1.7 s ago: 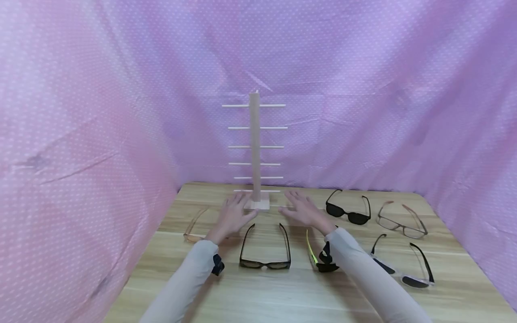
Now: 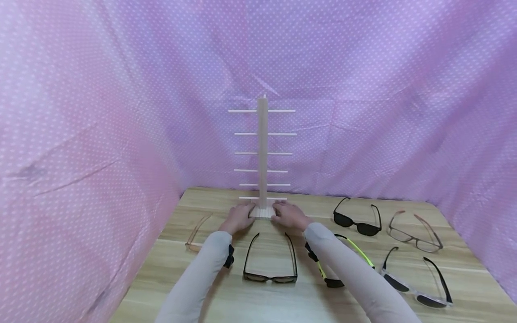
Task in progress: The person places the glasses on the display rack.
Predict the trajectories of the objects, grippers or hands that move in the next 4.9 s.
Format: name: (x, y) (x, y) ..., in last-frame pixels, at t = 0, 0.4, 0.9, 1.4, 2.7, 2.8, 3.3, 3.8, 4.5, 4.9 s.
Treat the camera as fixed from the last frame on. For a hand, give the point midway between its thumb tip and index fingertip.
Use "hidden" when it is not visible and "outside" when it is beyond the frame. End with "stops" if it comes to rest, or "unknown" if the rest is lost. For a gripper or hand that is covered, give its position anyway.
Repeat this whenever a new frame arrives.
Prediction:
wooden glasses display rack: (263, 157) (273, 158) (286, 159) (297, 160) (309, 160) stops
left hand: (254, 212) (263, 214) (272, 216) (280, 218) (289, 217) (289, 218) (292, 217) (304, 224) (327, 247) (332, 260)
right hand: (271, 215) (281, 218) (292, 220) (302, 220) (310, 217) (311, 217) (313, 216) (319, 221) (345, 240) (357, 250)

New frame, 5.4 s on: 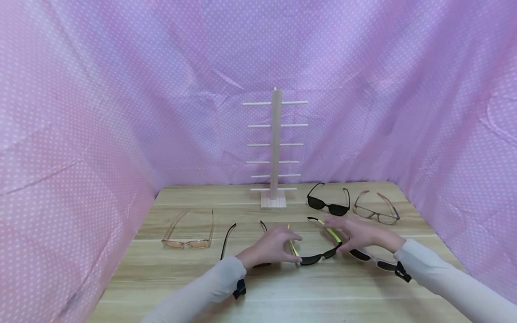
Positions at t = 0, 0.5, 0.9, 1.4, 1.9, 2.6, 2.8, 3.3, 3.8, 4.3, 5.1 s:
black sunglasses with neon yellow arms: (318, 253) (318, 252) (316, 249) (313, 247) (309, 233) (300, 210) (296, 207) (285, 200) (281, 197) (276, 194) (275, 193)
left hand: (301, 253) (301, 257) (298, 258) (294, 252) (288, 236) (276, 210) (273, 207) (263, 199) (258, 195) (256, 192) (256, 191)
right hand: (330, 241) (333, 242) (332, 242) (333, 246) (328, 232) (321, 208) (318, 205) (305, 198) (298, 194) (293, 191) (289, 191)

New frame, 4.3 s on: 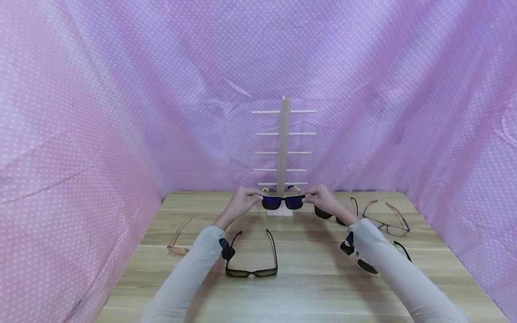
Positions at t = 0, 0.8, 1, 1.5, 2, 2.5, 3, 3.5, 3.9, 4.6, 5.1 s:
left hand: (262, 198) (262, 198) (262, 197) (262, 196) (264, 196) (264, 195) (262, 195) (260, 195) (263, 195) (262, 219) (241, 237)
right hand: (300, 199) (296, 199) (296, 198) (295, 197) (296, 196) (295, 196) (295, 195) (301, 197) (312, 201) (310, 211) (291, 230)

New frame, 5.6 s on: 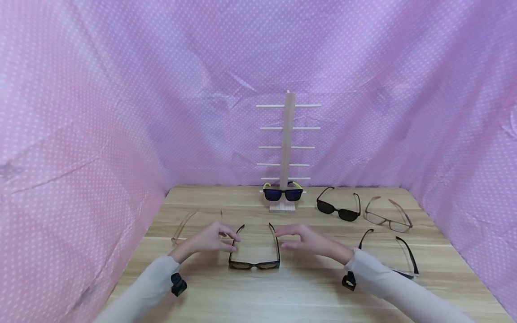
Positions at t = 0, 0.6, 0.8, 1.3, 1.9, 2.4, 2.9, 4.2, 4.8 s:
brown tortoiseshell sunglasses: (254, 264) (254, 264) (255, 263) (259, 259) (262, 253) (263, 246) (265, 235) (276, 212) (282, 202)
left hand: (235, 248) (235, 262) (234, 264) (237, 262) (241, 256) (242, 247) (243, 235) (253, 210) (259, 198)
right hand: (277, 243) (274, 258) (274, 259) (279, 257) (283, 254) (285, 244) (285, 233) (300, 208) (307, 197)

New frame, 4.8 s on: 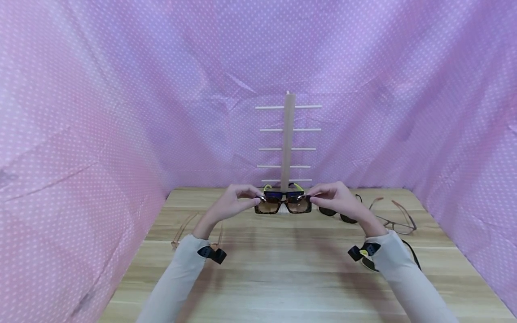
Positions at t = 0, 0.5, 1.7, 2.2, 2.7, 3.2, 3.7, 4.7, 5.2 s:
brown tortoiseshell sunglasses: (283, 205) (287, 197) (286, 195) (285, 191) (285, 187) (285, 184) stops
left hand: (259, 201) (263, 194) (265, 192) (266, 191) (266, 186) (266, 182) stops
right hand: (308, 200) (312, 192) (309, 191) (307, 190) (305, 186) (305, 182) stops

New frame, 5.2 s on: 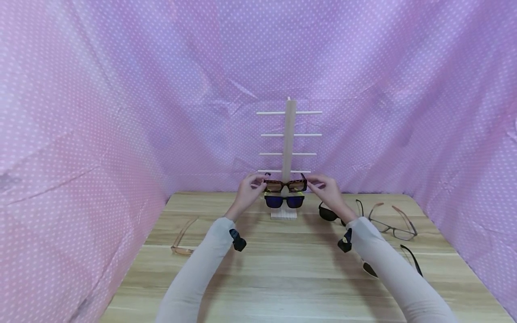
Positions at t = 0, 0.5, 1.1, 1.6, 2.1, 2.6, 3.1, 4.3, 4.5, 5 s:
white-framed sunglasses with black arms: (385, 271) (385, 271) (385, 271) (385, 271) (385, 271) (385, 271) (390, 274) (371, 268) (366, 266) (352, 253)
left hand: (266, 182) (263, 185) (281, 194) (309, 216) (333, 235) (349, 247) (363, 258) (350, 261) (347, 259) (333, 247)
right hand: (307, 182) (317, 188) (334, 197) (353, 214) (371, 232) (396, 242) (410, 252) (390, 252) (388, 256) (378, 253)

